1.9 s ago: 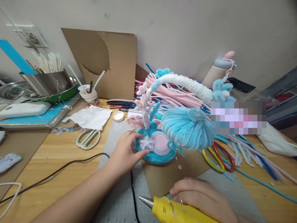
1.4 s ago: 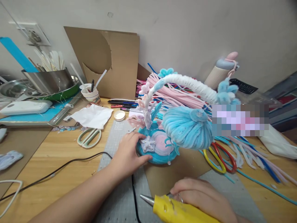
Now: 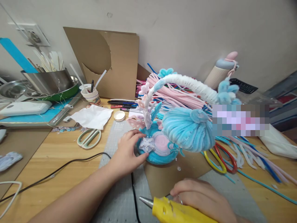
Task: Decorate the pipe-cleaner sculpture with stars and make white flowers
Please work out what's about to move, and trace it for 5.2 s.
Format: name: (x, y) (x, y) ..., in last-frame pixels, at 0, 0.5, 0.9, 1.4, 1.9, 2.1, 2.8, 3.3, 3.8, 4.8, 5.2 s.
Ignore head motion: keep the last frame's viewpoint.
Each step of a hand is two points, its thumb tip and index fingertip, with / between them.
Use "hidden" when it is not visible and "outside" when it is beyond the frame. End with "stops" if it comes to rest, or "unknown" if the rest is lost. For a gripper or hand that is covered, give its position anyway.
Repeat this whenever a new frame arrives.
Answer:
yellow hot glue gun: (179, 214) (178, 214) (178, 214) (178, 215) (178, 214) (179, 214) (180, 214) (182, 217) (185, 221) (199, 205) (196, 209)
pale lavender pipe-cleaner star: (147, 145) (149, 144) (145, 141) (148, 144) (148, 144) (148, 144) (149, 144) (148, 143) (149, 143) (145, 179) (147, 183)
left hand: (147, 153)/(147, 137) (150, 151)/(146, 139) (146, 146)/(141, 138) (148, 150)/(145, 140) (148, 149)/(145, 140) (148, 149)/(145, 140) (148, 148)/(148, 141) (147, 147)/(146, 138) (148, 147)/(147, 140) (140, 178)/(151, 168) (142, 189)/(151, 171)
right hand: (186, 213)/(176, 207) (187, 214)/(175, 208) (186, 215)/(175, 206) (189, 215)/(176, 207) (185, 213)/(174, 206) (182, 211)/(173, 205) (182, 210)/(172, 205) (185, 217)/(174, 207) (184, 214)/(174, 207) outside/(180, 191) outside/(181, 209)

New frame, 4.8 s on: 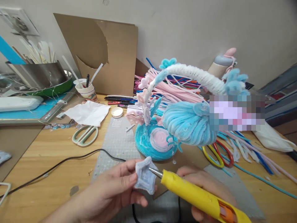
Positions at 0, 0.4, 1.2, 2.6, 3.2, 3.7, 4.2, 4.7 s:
yellow hot glue gun: (202, 199) (199, 204) (202, 194) (196, 197) (193, 199) (194, 202) (195, 205) (198, 202)
pale lavender pipe-cleaner star: (146, 175) (148, 180) (144, 177) (137, 167) (137, 165) (140, 166) (144, 170) (147, 173)
left hand: (140, 175)/(151, 164) (143, 186)/(152, 167) (139, 182)/(150, 163) (130, 172)/(141, 155) (131, 170)/(140, 153) (137, 173)/(146, 154) (140, 177)/(148, 159) (142, 183)/(149, 163)
right hand: outside/(181, 187) outside/(183, 204) (189, 204)/(189, 197) (188, 212)/(191, 207) (184, 216)/(181, 202) (182, 218)/(184, 208) (186, 222)/(188, 213) (188, 217)/(185, 208)

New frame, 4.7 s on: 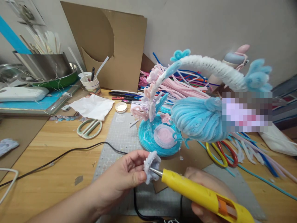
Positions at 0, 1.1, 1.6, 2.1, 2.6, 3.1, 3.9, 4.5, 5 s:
yellow hot glue gun: (204, 197) hidden (218, 199) (217, 185) (213, 179) (212, 180) (211, 181) (192, 178) (189, 174)
pale lavender pipe-cleaner star: (152, 167) (151, 165) (148, 160) (139, 142) (144, 137) (155, 134) (153, 136) stops
left hand: (148, 176)/(154, 157) (148, 170)/(152, 155) (145, 166)/(149, 152) (140, 149)/(139, 137) (144, 142)/(144, 133) (154, 139)/(159, 131) (150, 140)/(157, 133) (153, 139)/(154, 131) (153, 138)/(152, 131)

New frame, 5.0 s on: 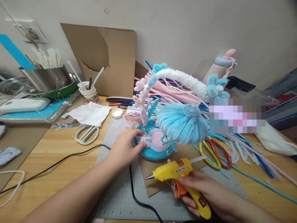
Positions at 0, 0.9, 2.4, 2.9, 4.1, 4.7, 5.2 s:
yellow hot glue gun: (179, 177) (179, 177) (170, 179) stops
left hand: (145, 142)/(145, 135) (144, 144)/(143, 138) (139, 140)/(140, 138) (140, 141)/(141, 139) (143, 145)/(141, 138) stops
right hand: (177, 176)/(174, 189) (177, 176)/(174, 185) (147, 142)/(146, 138) (148, 142)/(147, 141) (146, 146)/(146, 137) (147, 147)/(147, 138) (153, 143)/(150, 142)

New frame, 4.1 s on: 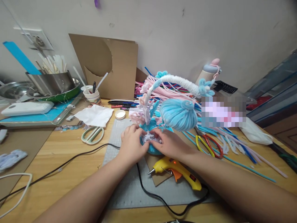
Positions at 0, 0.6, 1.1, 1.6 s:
right hand: (151, 141)/(150, 134) (152, 142)/(151, 135) (156, 139)/(154, 138) (155, 139)/(154, 140)

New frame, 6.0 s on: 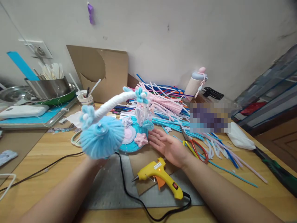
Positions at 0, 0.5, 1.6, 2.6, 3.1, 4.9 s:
yellow hot glue gun: (158, 173) (158, 173) (156, 171) (162, 165) (162, 165) (177, 135)
blue and white pipe-cleaner sculpture: (121, 125) (133, 121) (127, 121) (130, 118) (129, 117) (138, 122)
right hand: (159, 138)/(153, 129) (162, 142)/(156, 134) (166, 183)/(168, 182) (181, 174)/(173, 174) (181, 175)/(173, 173) (169, 148)/(167, 131)

